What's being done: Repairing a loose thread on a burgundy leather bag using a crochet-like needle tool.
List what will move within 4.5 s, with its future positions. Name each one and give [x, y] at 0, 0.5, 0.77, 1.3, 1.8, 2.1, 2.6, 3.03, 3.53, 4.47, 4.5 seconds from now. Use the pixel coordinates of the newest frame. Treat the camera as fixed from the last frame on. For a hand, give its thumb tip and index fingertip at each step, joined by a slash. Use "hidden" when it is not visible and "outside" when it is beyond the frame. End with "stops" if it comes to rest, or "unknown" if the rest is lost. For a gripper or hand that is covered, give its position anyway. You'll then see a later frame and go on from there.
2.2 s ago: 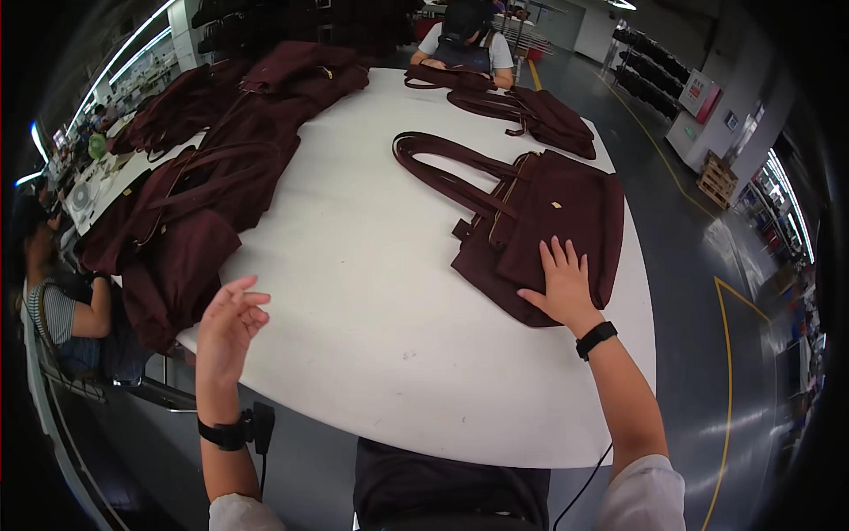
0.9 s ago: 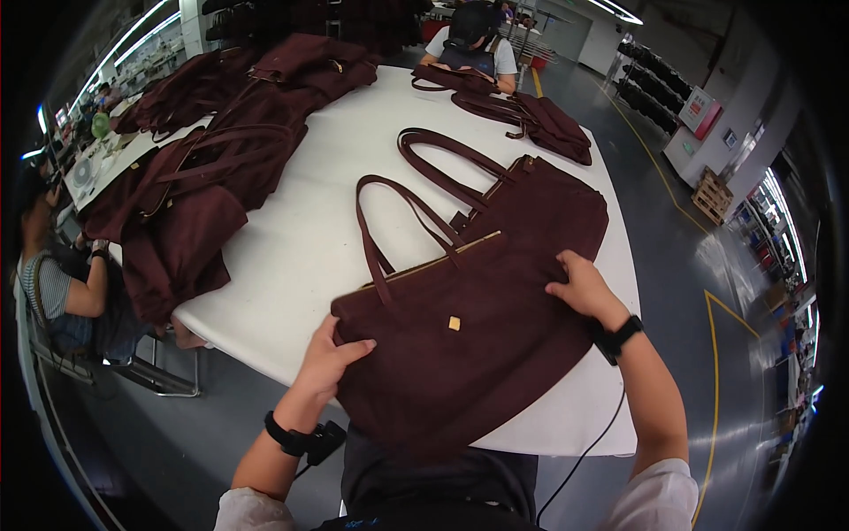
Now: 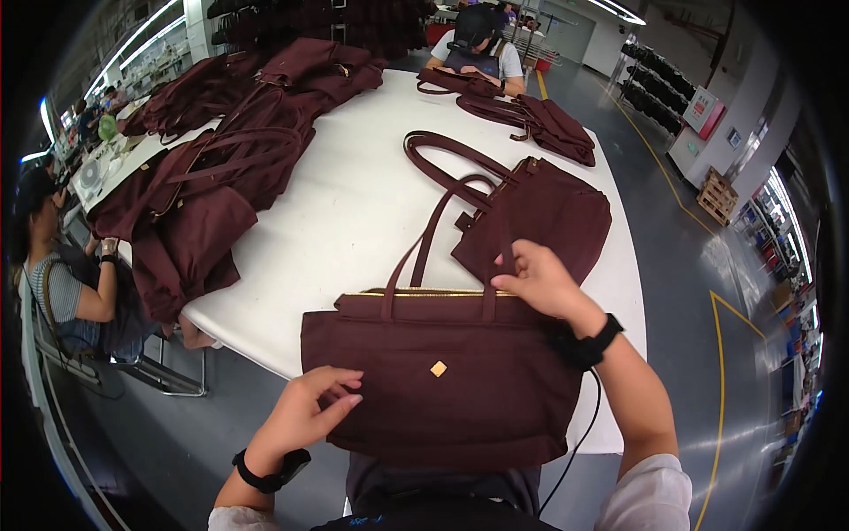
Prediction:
burgundy tote bag with gold zipper: [440, 376] [496, 357] [506, 357] [499, 363] [500, 364] [496, 357] [497, 322] [500, 349] [491, 354] stops
left hand: [356, 402]/[359, 375] [429, 397]/[435, 372] [451, 406]/[456, 382] [436, 349]/[450, 351] [436, 352]/[446, 353] [453, 294]/[476, 307] [463, 352]/[464, 327] [462, 397]/[470, 366] [459, 388]/[460, 356] [415, 389]/[414, 361] [414, 388]/[413, 360]
right hand: [495, 284]/[508, 269] [532, 269]/[547, 257] [544, 277]/[559, 252] [575, 375]/[563, 374] [533, 336]/[529, 321] [549, 342]/[537, 319] [549, 383]/[552, 358] [548, 392]/[557, 358] [573, 385]/[582, 351] [581, 385]/[601, 377] [581, 386]/[601, 379]

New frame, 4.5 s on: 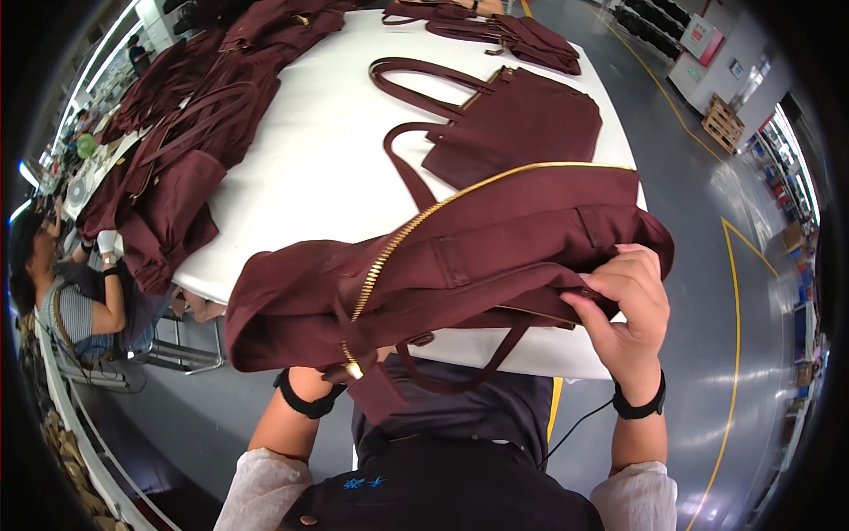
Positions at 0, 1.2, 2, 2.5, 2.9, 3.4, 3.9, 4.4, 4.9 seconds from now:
burgundy tote bag with gold zipper: [454, 269] [462, 252] [454, 263] [453, 278] [471, 293] [461, 290] [452, 288] [443, 286] [437, 290]
left hand: [383, 312]/[376, 281] [382, 306]/[372, 269] [394, 334]/[395, 300] [331, 368]/[342, 326] [368, 332]/[415, 273] [379, 295]/[399, 269] [386, 292]/[384, 279] [407, 309]/[404, 292] [413, 311]/[408, 295]
right hand: [565, 296]/[587, 285] [540, 300]/[553, 306] [554, 314]/[558, 317] [549, 323]/[555, 332] [547, 338]/[552, 346] [549, 333]/[552, 336] [550, 321]/[558, 311] [455, 296]/[452, 269] [453, 291]/[447, 281]

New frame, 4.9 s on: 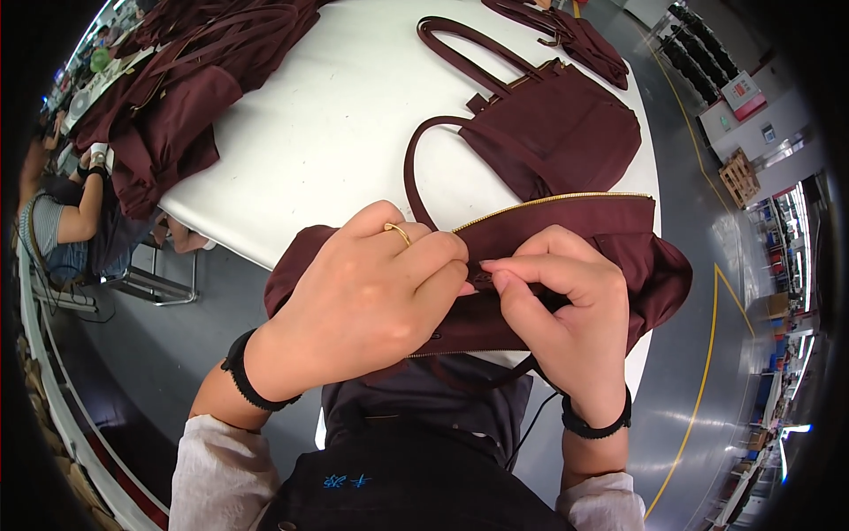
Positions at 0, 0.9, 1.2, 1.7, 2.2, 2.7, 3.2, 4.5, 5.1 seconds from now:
right hand: [502, 281]/[498, 268] [504, 278]/[498, 270] [502, 278]/[499, 270] [508, 280]/[507, 271] [512, 295]/[523, 288] [508, 294]/[514, 287] [506, 285]/[509, 274] [502, 298]/[511, 294] [503, 292]/[509, 284]

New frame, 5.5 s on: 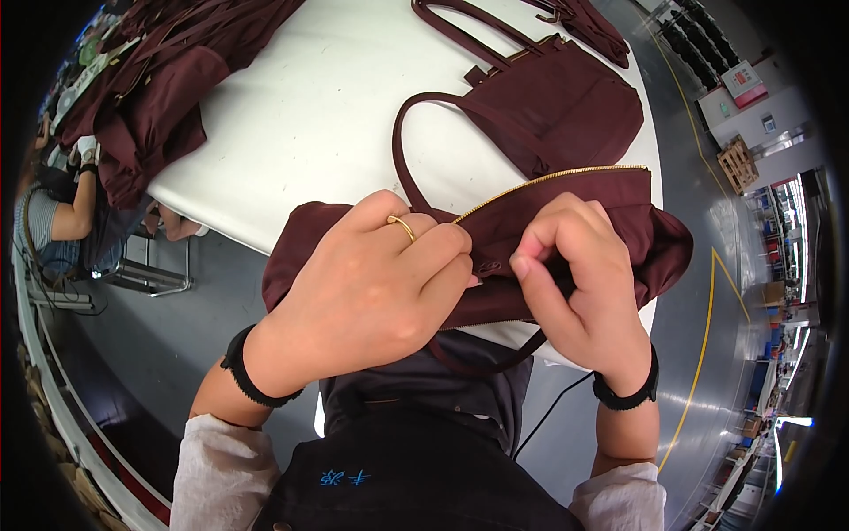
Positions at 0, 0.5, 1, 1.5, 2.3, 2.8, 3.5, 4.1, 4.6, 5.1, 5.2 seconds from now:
burgundy tote bag with gold zipper: [486, 252] [484, 253] [483, 254] [482, 254] [478, 257] [483, 258] [487, 258] [508, 263] [523, 269] [532, 269] [548, 259]
left hand: [454, 282]/[452, 263] [449, 285]/[451, 265] [447, 288]/[448, 269] [448, 289]/[449, 270] [446, 296]/[447, 277] [444, 296]/[445, 275] [442, 295]/[447, 279] [442, 319]/[453, 295] [463, 295]/[453, 246] [510, 304]/[500, 261] [517, 303]/[511, 250]
right hand: [522, 262]/[536, 255] [506, 284]/[517, 276] [507, 277]/[514, 269] [520, 258]/[533, 250] [506, 268]/[513, 267] [504, 296]/[517, 289] [497, 273]/[511, 270] [519, 324]/[530, 285] [522, 322]/[530, 309] [593, 262]/[600, 258] [620, 231]/[631, 223]

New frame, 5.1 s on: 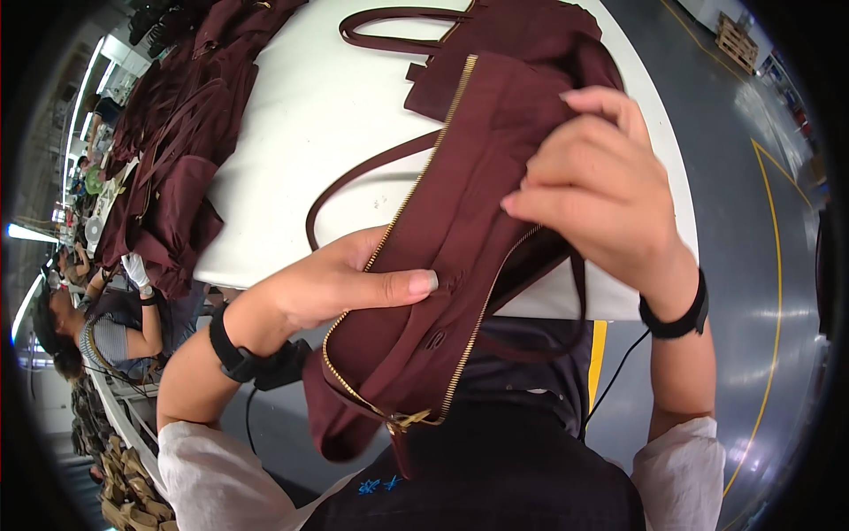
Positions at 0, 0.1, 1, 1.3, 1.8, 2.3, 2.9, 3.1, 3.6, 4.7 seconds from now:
burgundy tote bag with gold zipper: [464, 239] [457, 226] [470, 193] [467, 194] [460, 197] [460, 195] [464, 200] [462, 200] stops
left hand: [438, 281]/[456, 239] [430, 279]/[454, 226] [507, 260]/[504, 230] [518, 261]/[525, 238] [518, 259]/[520, 233] [509, 253]/[507, 225] [512, 262]/[508, 234] [513, 266]/[510, 237] [506, 270]/[502, 247] [502, 276]/[499, 256]
right hand: [533, 206]/[528, 200] [531, 161]/[523, 149] [559, 254]/[549, 237] [570, 253]/[563, 242] [575, 275]/[566, 250] [569, 257]/[574, 235] [543, 257]/[552, 247] [542, 258]/[553, 251] [539, 271]/[551, 264] [538, 279]/[548, 270]

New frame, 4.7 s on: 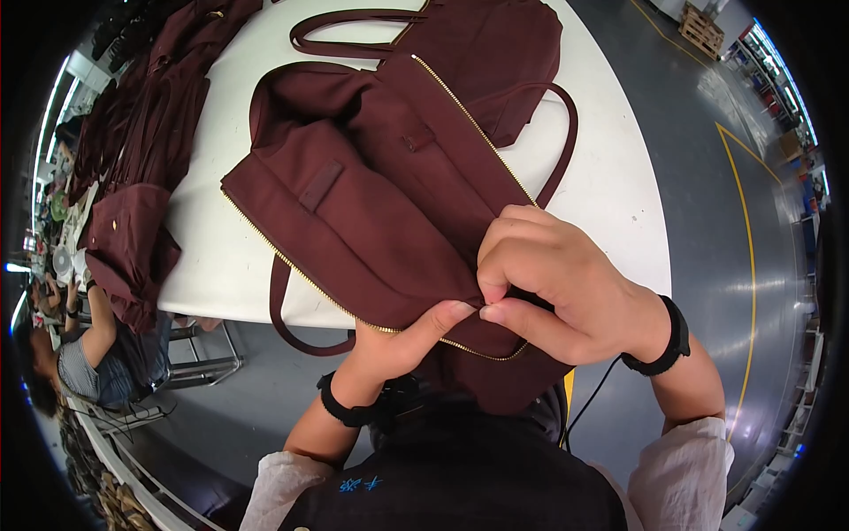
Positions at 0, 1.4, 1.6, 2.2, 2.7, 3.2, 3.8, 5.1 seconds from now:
burgundy tote bag with gold zipper: [402, 228] [393, 237] [404, 230] [385, 238] [388, 232] [379, 231] [383, 229] [388, 225]
left hand: [458, 302]/[453, 281] [467, 315]/[462, 292] [466, 313]/[463, 289] [280, 238]/[317, 196] [323, 240]/[361, 203] [347, 251]/[377, 207] [362, 257]/[379, 208] [366, 249]/[395, 212]
right hand: [495, 307]/[505, 298] [495, 312]/[504, 305] [497, 306]/[509, 299] [482, 343]/[477, 335] [480, 306]/[471, 290] [396, 233]/[399, 226] [407, 236]/[400, 234] [418, 240]/[398, 234]

